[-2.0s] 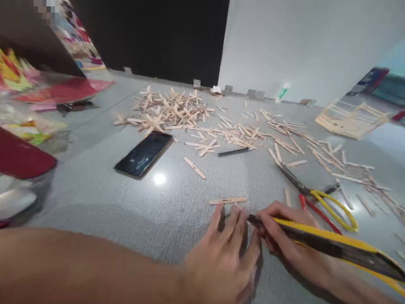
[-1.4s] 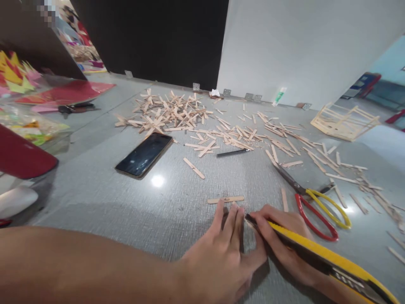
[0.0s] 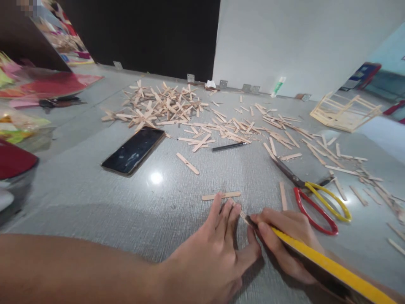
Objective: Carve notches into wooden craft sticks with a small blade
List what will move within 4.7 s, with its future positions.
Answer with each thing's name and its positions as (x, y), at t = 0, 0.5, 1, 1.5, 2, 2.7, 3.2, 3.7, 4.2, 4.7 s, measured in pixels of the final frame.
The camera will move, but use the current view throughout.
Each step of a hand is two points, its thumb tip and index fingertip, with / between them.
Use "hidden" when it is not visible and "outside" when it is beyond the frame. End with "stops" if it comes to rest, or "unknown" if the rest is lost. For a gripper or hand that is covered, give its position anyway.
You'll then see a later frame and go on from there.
yellow utility knife: (313, 261) (319, 242) (314, 252) (322, 256) (325, 262) (317, 267) (330, 256) (333, 241) (330, 240) (326, 254)
left hand: (247, 271)/(254, 228) (247, 266)/(252, 230) (247, 271)/(254, 227) (242, 266)/(252, 224) (241, 262)/(246, 224) (242, 260)/(248, 222) (243, 260)/(247, 220) (239, 265)/(258, 228) (241, 266)/(258, 226) (248, 269)/(264, 235)
right hand: (257, 224)/(256, 235) (253, 209)/(257, 231) (250, 215)/(255, 231) (253, 219)/(264, 238) (256, 221)/(250, 227) (257, 217)/(252, 216) (257, 212)/(255, 219) (258, 209)/(264, 230) (256, 207)/(262, 228) (255, 214)/(261, 231)

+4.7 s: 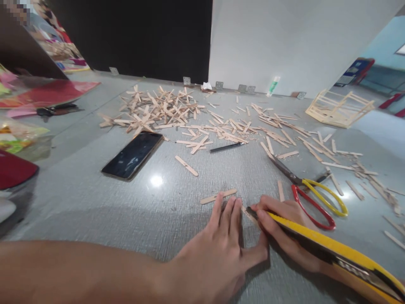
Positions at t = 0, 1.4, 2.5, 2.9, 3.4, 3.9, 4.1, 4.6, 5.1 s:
yellow utility knife: (323, 247) (382, 230) stops
notched wooden craft stick: (249, 217) (228, 243) (236, 200) (241, 210) (240, 214) (241, 215) stops
slim pointed metal carving tool: (320, 180) (320, 180) (292, 219) (265, 217) (262, 220) (262, 221) stops
left hand: (249, 266)/(264, 232) (226, 226)/(230, 224) (238, 202)/(225, 205) (235, 209)/(227, 224) (234, 206)/(229, 227) stops
right hand: (255, 212)/(261, 228) (371, 188)/(331, 176) (298, 227)/(291, 228) (286, 229)/(263, 221) (300, 241)/(256, 218) (306, 242)/(266, 215) (305, 241)/(265, 214) (307, 240)/(265, 215) (316, 244)/(277, 215)

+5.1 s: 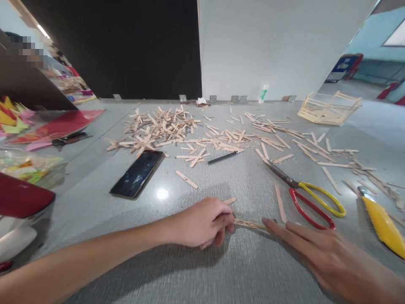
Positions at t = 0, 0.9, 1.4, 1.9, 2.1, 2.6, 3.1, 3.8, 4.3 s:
notched wooden craft stick: (242, 223) (243, 224) (240, 218) (240, 215) (239, 215) (238, 214) (237, 214) (249, 212) (235, 199)
slim pointed metal carving tool: (263, 226) (254, 226) (247, 219) (248, 215) (247, 215) (244, 216) (243, 214) (258, 221) (258, 217)
left hand: (233, 218)/(228, 237) (230, 220)/(228, 238) (231, 221)/(226, 237) (240, 235)/(236, 229) (241, 237)/(239, 226) (240, 239)/(240, 228) (242, 238)/(241, 226) (256, 230)/(250, 230) (237, 210)/(234, 230)
right hand: (316, 247)/(271, 221) (287, 246)/(265, 233) (275, 230)/(263, 230) (273, 217)/(262, 222) (271, 220)/(262, 223) (267, 217)/(261, 221) (269, 217)/(258, 220) (261, 233)/(259, 253) (267, 236)/(266, 248)

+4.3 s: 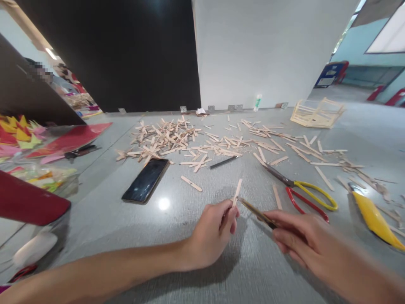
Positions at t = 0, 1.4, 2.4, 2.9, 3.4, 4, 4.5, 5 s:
notched wooden craft stick: (236, 198) (237, 200) (235, 196) (235, 196) (242, 204) (242, 205) (237, 199) (238, 198)
slim pointed metal carving tool: (258, 214) (252, 216) hidden hidden (258, 215) (256, 215) (247, 213) (246, 199)
left hand: (239, 207)/(237, 226) (237, 215)/(233, 229) (235, 209)/(230, 225) (235, 210)/(229, 226) (237, 217)/(233, 230) (237, 216)/(234, 228) (238, 211)/(233, 226) (238, 205)/(236, 224)
right hand: (267, 229)/(267, 241) (256, 232)/(264, 249) unknown

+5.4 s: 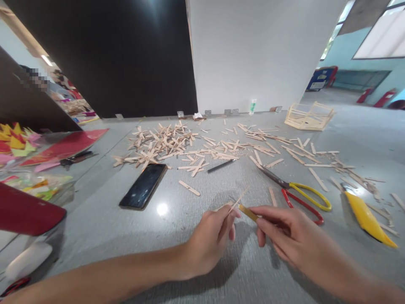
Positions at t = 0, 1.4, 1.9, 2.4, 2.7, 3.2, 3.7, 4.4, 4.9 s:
notched wooden craft stick: (235, 205) (234, 203) (232, 198) (223, 212) (232, 204) (230, 197) (230, 198) (233, 209) (243, 219)
slim pointed metal carving tool: (250, 214) hidden (240, 207) (246, 189) (241, 205) (234, 205) (233, 210) (242, 215) (258, 220)
left hand: (235, 212)/(239, 228) (231, 213)/(230, 231) (235, 208)/(229, 230) (239, 209)/(232, 194) (234, 210)/(238, 224) (230, 209)/(233, 230) (231, 210)/(228, 231) (252, 221)/(242, 210) (260, 230)/(244, 223)

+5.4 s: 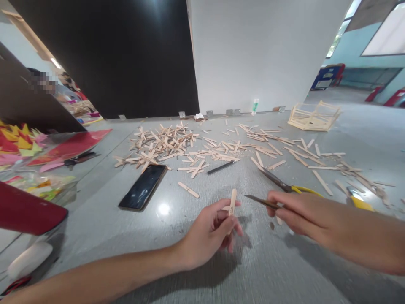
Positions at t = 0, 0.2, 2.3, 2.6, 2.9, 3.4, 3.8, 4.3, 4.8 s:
yellow utility knife: (362, 203) (362, 203) hidden (307, 248) (295, 231) (317, 234) (307, 241) (293, 243) (284, 239)
notched wooden craft stick: (232, 206) (232, 204) (233, 230) (241, 234) (244, 239) (239, 245) (248, 242) (247, 236) (246, 234)
slim pointed metal carving tool: (266, 203) (267, 208) (265, 220) stops
left hand: (244, 214)/(242, 209) (240, 210)/(241, 207) (231, 271)/(244, 247) (243, 273)/(251, 246) (242, 267)/(249, 240) (226, 266)/(240, 252) (246, 271)/(254, 247) (245, 271)/(253, 241) (245, 272)/(253, 242)
right hand: (275, 214)/(264, 207) (275, 219)/(267, 217) unknown

